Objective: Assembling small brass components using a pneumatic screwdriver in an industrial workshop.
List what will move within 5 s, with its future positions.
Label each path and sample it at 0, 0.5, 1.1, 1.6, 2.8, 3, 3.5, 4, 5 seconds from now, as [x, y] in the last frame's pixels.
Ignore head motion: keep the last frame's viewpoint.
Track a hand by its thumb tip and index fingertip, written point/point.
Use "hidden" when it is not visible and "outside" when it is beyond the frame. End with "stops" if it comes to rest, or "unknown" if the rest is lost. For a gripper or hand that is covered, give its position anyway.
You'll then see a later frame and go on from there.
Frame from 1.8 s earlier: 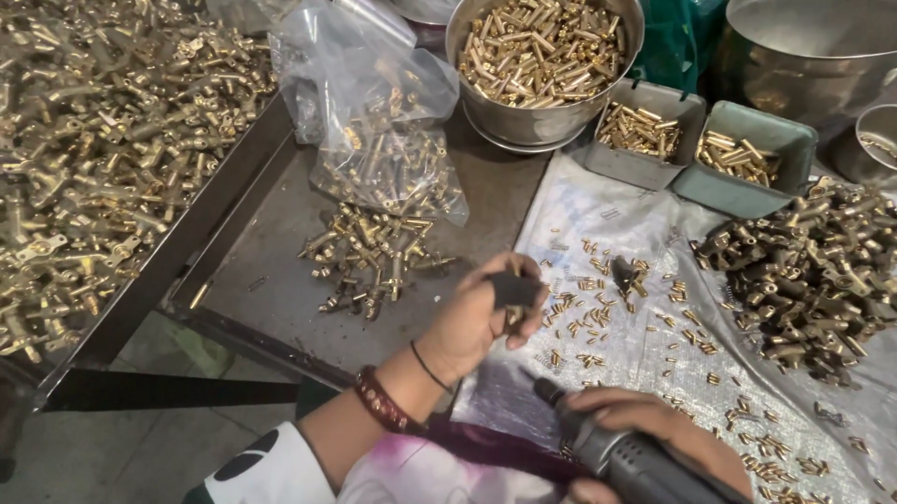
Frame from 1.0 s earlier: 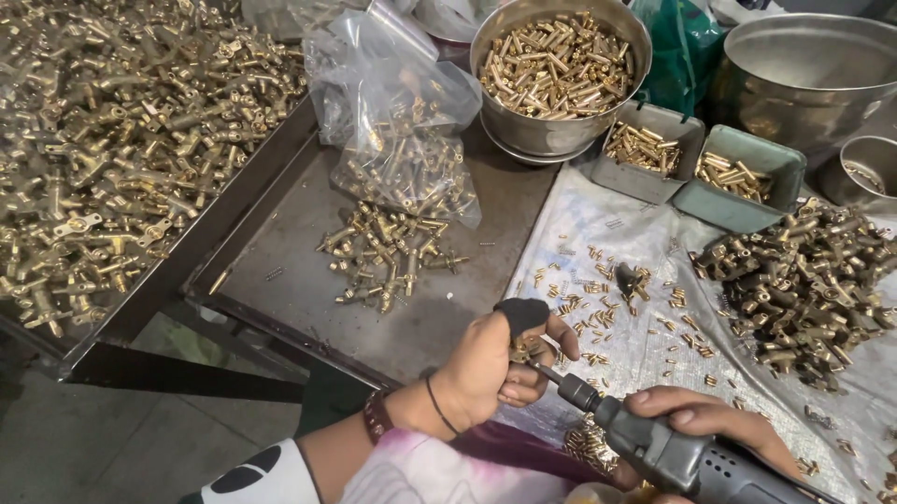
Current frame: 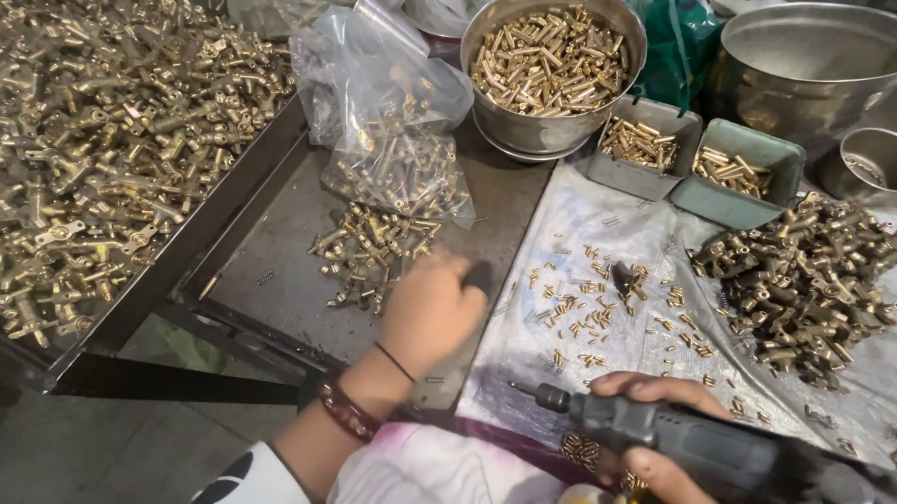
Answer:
gray pneumatic screwdriver: [680, 437] [634, 453] [651, 437] [716, 391] [703, 424] [702, 429] [705, 424] [713, 385] [666, 363]
brass valve fitting: [625, 281] [632, 283] [542, 279] [537, 329] [529, 338] [530, 343] [534, 362] [525, 341] hidden
left hand: [478, 296]/[480, 292] [589, 288]/[611, 269] [540, 260]/[548, 263] [548, 303]/[564, 333] [548, 320]/[571, 347] [551, 326]/[573, 351] [561, 346]/[582, 371] [528, 325]/[548, 333] [426, 316]/[415, 276]
right hand: [636, 456]/[638, 396] [549, 457]/[564, 405] [569, 446]/[587, 395] [690, 398]/[676, 346] [662, 439]/[668, 379] [656, 449]/[665, 384] [669, 451]/[660, 383] [690, 391]/[669, 348] [649, 347]/[610, 348]

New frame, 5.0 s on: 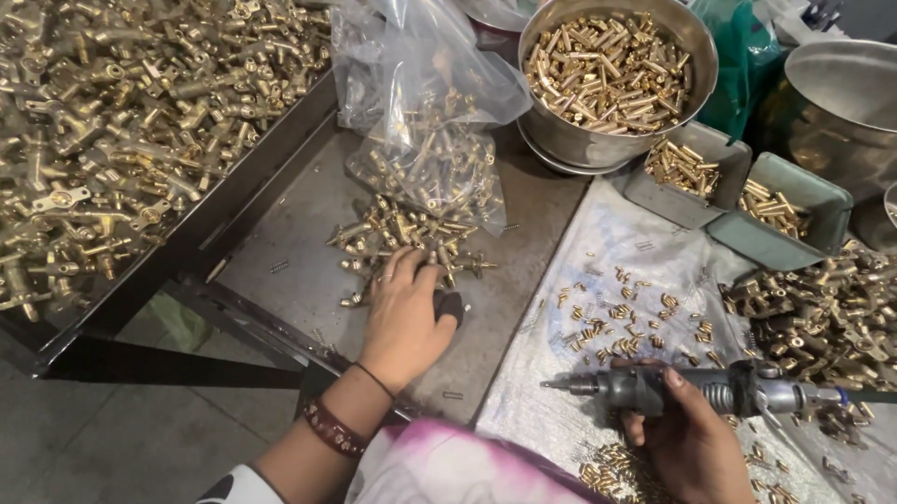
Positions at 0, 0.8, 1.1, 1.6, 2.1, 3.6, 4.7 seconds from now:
gray pneumatic screwdriver: [687, 391] [674, 383] [677, 386] [683, 397] [623, 379] [555, 346] [555, 346]
small heap of brass valve fittings: [406, 248] [406, 248] [406, 248] [429, 257] [427, 261] [421, 312] [363, 291]
left hand: [444, 316]/[437, 272] [454, 320]/[450, 262] [454, 327]/[452, 263] [391, 262]/[391, 204] [384, 236]/[390, 206] [397, 328]/[409, 286] [431, 324]/[444, 347]
right hand: [673, 373]/[628, 368] [662, 370]/[637, 378] [660, 372]/[640, 381] [675, 398]/[664, 399] [648, 391]/[642, 375] [476, 281]/[494, 275] [473, 337]/[481, 341]

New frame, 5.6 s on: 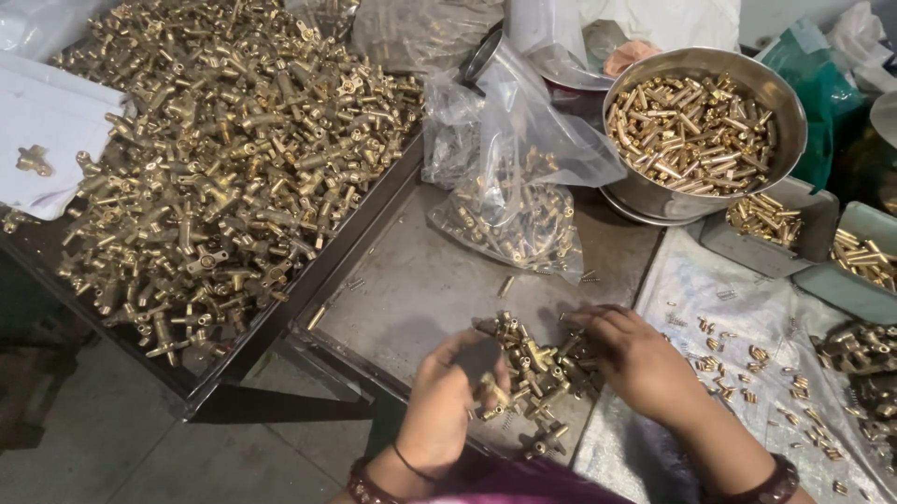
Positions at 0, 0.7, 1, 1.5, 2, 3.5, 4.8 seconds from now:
brass valve fitting: hidden [532, 375] [532, 384] [533, 383] [544, 395] hidden hidden
left hand: [485, 351]/[496, 352] [517, 394]/[538, 359] [531, 406]/[539, 350] [524, 404]/[539, 349] [523, 384]/[541, 389] [533, 402]/[541, 369] [520, 381]/[539, 374]
right hand: [599, 355]/[577, 317] [564, 372]/[553, 363] [571, 359]/[555, 376] [575, 363]/[575, 399] [566, 388]/[573, 394] [571, 391]/[561, 360] [564, 382]/[576, 400]

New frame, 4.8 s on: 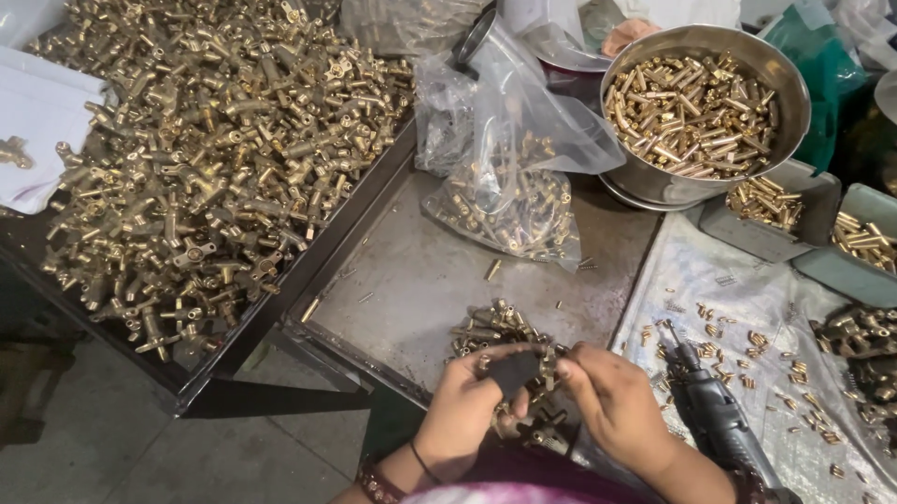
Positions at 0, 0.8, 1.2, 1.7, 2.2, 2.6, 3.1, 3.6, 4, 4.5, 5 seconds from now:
brass valve fitting: hidden [478, 393] [478, 399] hidden hidden hidden hidden [492, 413] [489, 410] [493, 415] [486, 408]
brass valve fitting: hidden [570, 352] [598, 317] [539, 355] [541, 353] [544, 363] [545, 367] [537, 363] [535, 347] [543, 350] [556, 345]
left hand: [518, 366]/[538, 359] [469, 330]/[498, 327] [442, 319]/[504, 320] [516, 370]/[530, 343] [527, 385]/[544, 360] [532, 379]/[547, 368] [520, 365]/[540, 360] [497, 344]/[534, 338] [456, 319]/[524, 326] [459, 327]/[519, 325] [453, 320]/[516, 322]
right hand: [563, 367]/[574, 384] [563, 365]/[574, 330] [600, 326]/[593, 307] [570, 358]/[557, 330] [580, 346]/[570, 376] [567, 353]/[569, 385] [562, 368]/[568, 367] [563, 351]/[557, 347] [544, 389]/[540, 329] [556, 378]/[548, 337] [569, 365]/[566, 338]

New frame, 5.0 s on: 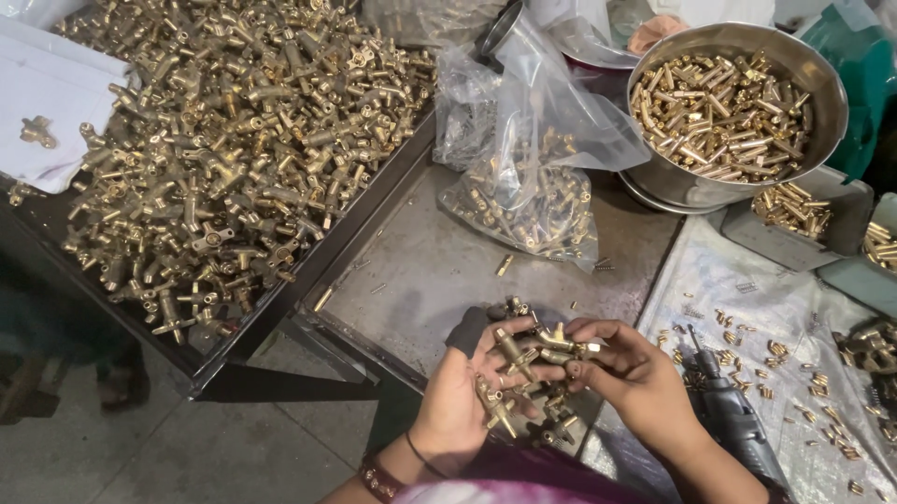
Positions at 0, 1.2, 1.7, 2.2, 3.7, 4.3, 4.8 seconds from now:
brass valve fitting: [568, 346] [598, 373] [621, 334] [617, 343] hidden hidden hidden
brass valve fitting: hidden hidden hidden hidden hidden [557, 332] [551, 352]
left hand: [465, 317]/[528, 322] [541, 411]/[562, 336] [454, 314]/[530, 317] [473, 327]/[554, 344] [424, 312]/[416, 265] [514, 340]/[531, 314] [524, 363]/[545, 342]
right hand: [581, 367]/[579, 339] [606, 379]/[608, 362] [627, 349]/[624, 323] [615, 356]/[618, 325] [557, 347]/[557, 308] [574, 345]/[563, 317] [574, 352]/[573, 381]

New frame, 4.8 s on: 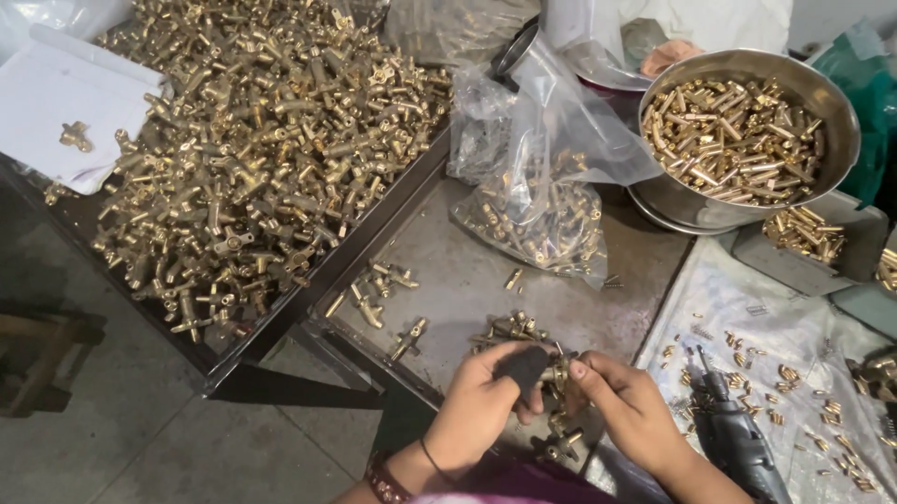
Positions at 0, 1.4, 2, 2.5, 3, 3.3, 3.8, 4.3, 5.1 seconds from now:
brass valve fitting: [556, 368] [527, 405] hidden hidden hidden hidden hidden hidden hidden
brass valve fitting: hidden hidden [583, 342] [547, 369] [549, 386] [547, 383] [562, 387] [543, 368] [490, 371]
left hand: [529, 378]/[551, 357] [517, 373]/[532, 342] [514, 358]/[522, 366] [535, 394]/[553, 361] [538, 412]/[551, 349] [525, 413]/[555, 368] [535, 388]/[553, 389] [527, 392]/[554, 347] [464, 328]/[489, 323]
right hand: [580, 369]/[578, 399] [614, 352]/[596, 379] [590, 369]/[596, 338] [590, 363]/[582, 380] [587, 384]/[583, 401] [586, 372]/[579, 397] [582, 375]/[592, 389] [584, 362]/[580, 396] [556, 354]/[560, 335]

